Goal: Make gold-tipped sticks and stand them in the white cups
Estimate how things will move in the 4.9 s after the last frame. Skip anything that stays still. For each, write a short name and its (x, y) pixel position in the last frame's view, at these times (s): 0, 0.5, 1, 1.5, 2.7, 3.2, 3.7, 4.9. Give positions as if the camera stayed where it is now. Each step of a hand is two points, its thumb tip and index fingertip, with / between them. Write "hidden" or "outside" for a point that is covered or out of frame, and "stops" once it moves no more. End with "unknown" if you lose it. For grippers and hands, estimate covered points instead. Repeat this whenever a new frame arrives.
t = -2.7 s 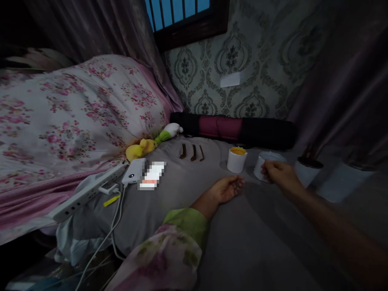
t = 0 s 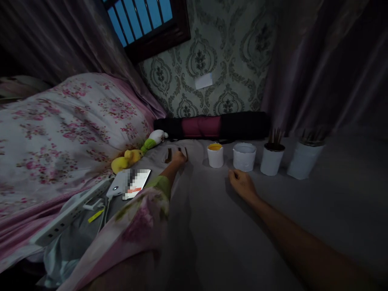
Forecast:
thin gold stick: hidden hidden hidden hidden hidden (190, 154) (195, 158) (203, 164)

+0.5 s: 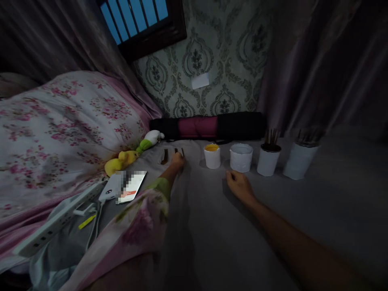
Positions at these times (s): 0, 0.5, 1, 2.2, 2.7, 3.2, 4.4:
thin gold stick: hidden hidden hidden hidden (187, 155) (192, 159) (199, 165)

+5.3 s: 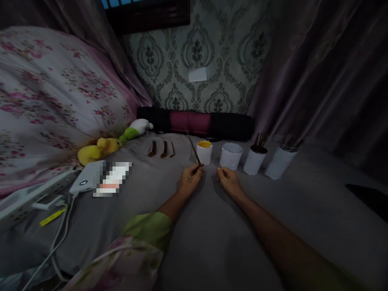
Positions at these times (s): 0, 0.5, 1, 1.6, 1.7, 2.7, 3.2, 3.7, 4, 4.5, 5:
thin gold stick: (193, 149) (202, 150) (211, 148) (222, 149) (223, 151) (225, 162) (229, 163) (235, 166) (231, 171) (234, 166) (232, 165)
left hand: (202, 169)/(205, 165) (205, 171)/(209, 167) (205, 172)/(211, 171) (205, 176)/(211, 171) (205, 176)/(211, 172) (207, 179)/(211, 178) (213, 180)/(216, 178) (220, 186)/(224, 181) (221, 188)/(225, 183) (219, 189)/(223, 184) (219, 188)/(222, 183)
right hand: (218, 169)/(215, 176) (219, 168)/(216, 172) (220, 167)/(216, 170) (219, 168)/(216, 166) (218, 168)/(215, 166) (217, 167)/(215, 169) (221, 168)/(218, 168) (228, 170)/(225, 171) (228, 171)/(225, 172) (227, 169)/(225, 172) (233, 160)/(230, 163)

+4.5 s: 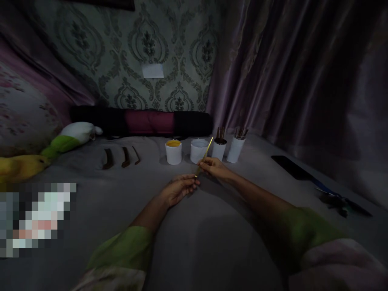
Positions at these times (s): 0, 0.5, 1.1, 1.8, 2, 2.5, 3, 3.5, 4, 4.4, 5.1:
thin gold stick: (204, 158) (203, 158) (202, 161) (205, 162) (209, 161) (213, 162) (213, 161) (223, 151) (237, 126) (235, 121) (226, 126)
left hand: (196, 182)/(198, 177) (195, 182)/(197, 177) (195, 182)/(197, 178) (195, 182)/(197, 177) (195, 181)/(198, 177) (197, 180)/(199, 178) (197, 178)/(197, 178) (193, 178)/(194, 175) (190, 177)/(192, 174) stops
right hand: (199, 163)/(198, 165) (203, 153)/(201, 156) (210, 142)/(207, 147) (218, 138)/(218, 145) (223, 139)/(221, 146) (231, 142)/(227, 149) (229, 141)/(227, 148) (239, 129)/(238, 137) (253, 103)/(251, 111) (247, 102)/(243, 107) (229, 114)/(226, 119)

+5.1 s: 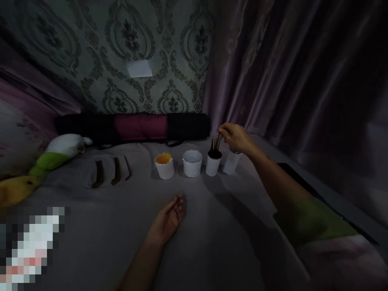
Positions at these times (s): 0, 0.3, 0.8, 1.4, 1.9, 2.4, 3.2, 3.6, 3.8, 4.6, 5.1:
left hand: (178, 201)/(180, 197) (178, 200)/(181, 197) (178, 201)/(180, 197) (178, 200)/(180, 197) (178, 200)/(180, 197) (177, 199)/(180, 196) (176, 198)/(179, 196) (176, 197)/(180, 196) (176, 196)/(179, 195) (138, 176)/(140, 177) (129, 174)/(128, 172)
right hand: (221, 130)/(219, 134) (217, 135)/(215, 139) (216, 138)/(214, 143) (217, 138)/(214, 138) (217, 137)/(214, 137) (216, 137)/(214, 139) (202, 158)/(203, 163) (191, 175)/(192, 183) (190, 180)/(192, 188) stops

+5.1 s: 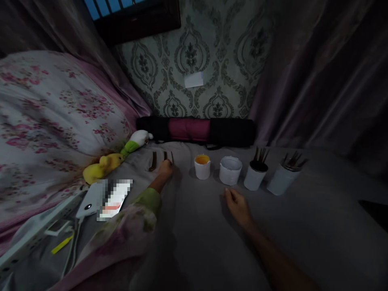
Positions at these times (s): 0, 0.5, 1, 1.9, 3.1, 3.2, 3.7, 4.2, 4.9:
thin gold stick: hidden hidden hidden hidden (173, 159) (174, 161) (177, 165) (182, 170) (189, 176)
left hand: (173, 167)/(172, 166) (175, 169)/(173, 169) (173, 169)/(172, 169) (172, 168)/(172, 168) (175, 165)/(175, 166) (176, 165)/(177, 166) (181, 170)/(181, 170) (187, 177)/(188, 174) (197, 183)/(199, 181)

